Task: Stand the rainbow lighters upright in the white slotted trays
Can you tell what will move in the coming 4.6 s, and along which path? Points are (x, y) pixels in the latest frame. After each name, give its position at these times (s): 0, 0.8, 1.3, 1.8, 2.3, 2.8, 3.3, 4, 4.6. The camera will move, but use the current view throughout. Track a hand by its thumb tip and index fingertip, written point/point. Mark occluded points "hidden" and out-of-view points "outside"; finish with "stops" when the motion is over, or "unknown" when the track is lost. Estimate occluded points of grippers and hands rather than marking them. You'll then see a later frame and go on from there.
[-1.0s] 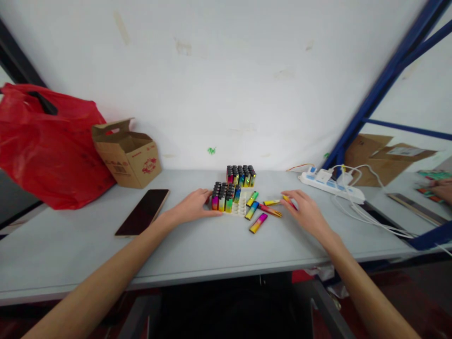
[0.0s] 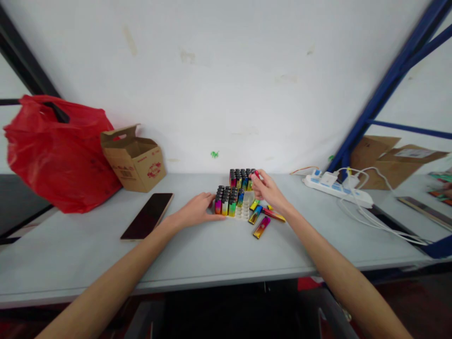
red and gold lighter: (257, 177) (253, 190) (246, 200) (241, 202) stops
silver and yellow lighter: (275, 206) (275, 206) (275, 206) (275, 206) (275, 206) (276, 208) (273, 193) (265, 191) (256, 198)
right hand: (250, 175)/(252, 180) (246, 187)/(250, 196) (243, 195)/(250, 200) (240, 201)/(247, 203) (263, 186)/(263, 191) (273, 207)/(269, 200) (270, 197)/(269, 194) (265, 178)/(262, 188) unknown

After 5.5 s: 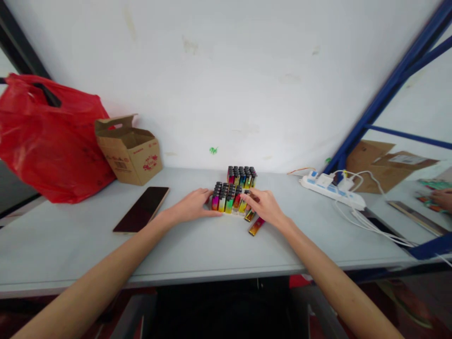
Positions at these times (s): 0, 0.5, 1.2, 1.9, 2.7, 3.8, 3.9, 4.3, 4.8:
magenta and gold lighter: (257, 225) (257, 225) (257, 225) (265, 187) hidden (238, 204) stops
right hand: (241, 197)/(249, 205) (235, 202)/(243, 205) (267, 225)/(259, 217) (269, 181)/(264, 178) unknown

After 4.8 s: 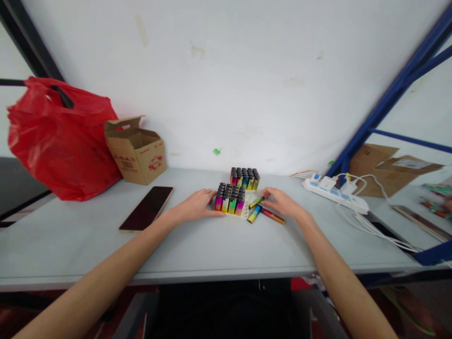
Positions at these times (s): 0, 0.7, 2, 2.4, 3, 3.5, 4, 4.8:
green and yellow lighter: (256, 202) (259, 194) (260, 187) (249, 196) stops
blue and gold lighter: (255, 214) (255, 214) (255, 214) (255, 214) (255, 214) (258, 200) (268, 188) hidden
right hand: (261, 203)/(261, 199) (263, 192)/(260, 188) (256, 186)/(252, 192) (248, 192)/(255, 200) (256, 211)/(251, 201) (259, 205)/(258, 198) (265, 183)/(260, 182) unknown

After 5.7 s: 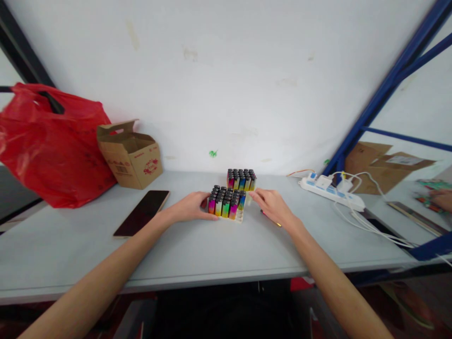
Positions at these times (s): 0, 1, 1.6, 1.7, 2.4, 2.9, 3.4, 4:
white slotted tray of lighters: (227, 207) (227, 206) (227, 207) (227, 207) (227, 207) (227, 207) (227, 207) (240, 198)
magenta and gold lighter: (233, 209) (233, 209) (233, 209) (233, 209) (233, 210) (233, 209) (233, 209) (249, 199)
red and gold lighter: (273, 219) (258, 192) (260, 191) (260, 192) (258, 191) (243, 204) (241, 205) (257, 193)
left hand: (219, 219)/(215, 205) (219, 219)/(214, 206) (219, 219)/(215, 205) (219, 219)/(215, 205) (219, 219)/(216, 205) (219, 219)/(216, 205) (219, 218)/(213, 206) (238, 209)/(227, 202)
right hand: (249, 194)/(255, 204) (253, 188)/(253, 191) (252, 188)/(258, 200) (252, 189)/(258, 200) (252, 188)/(255, 198) (244, 199)/(248, 206) (244, 200)/(251, 211) (265, 180)/(258, 177)

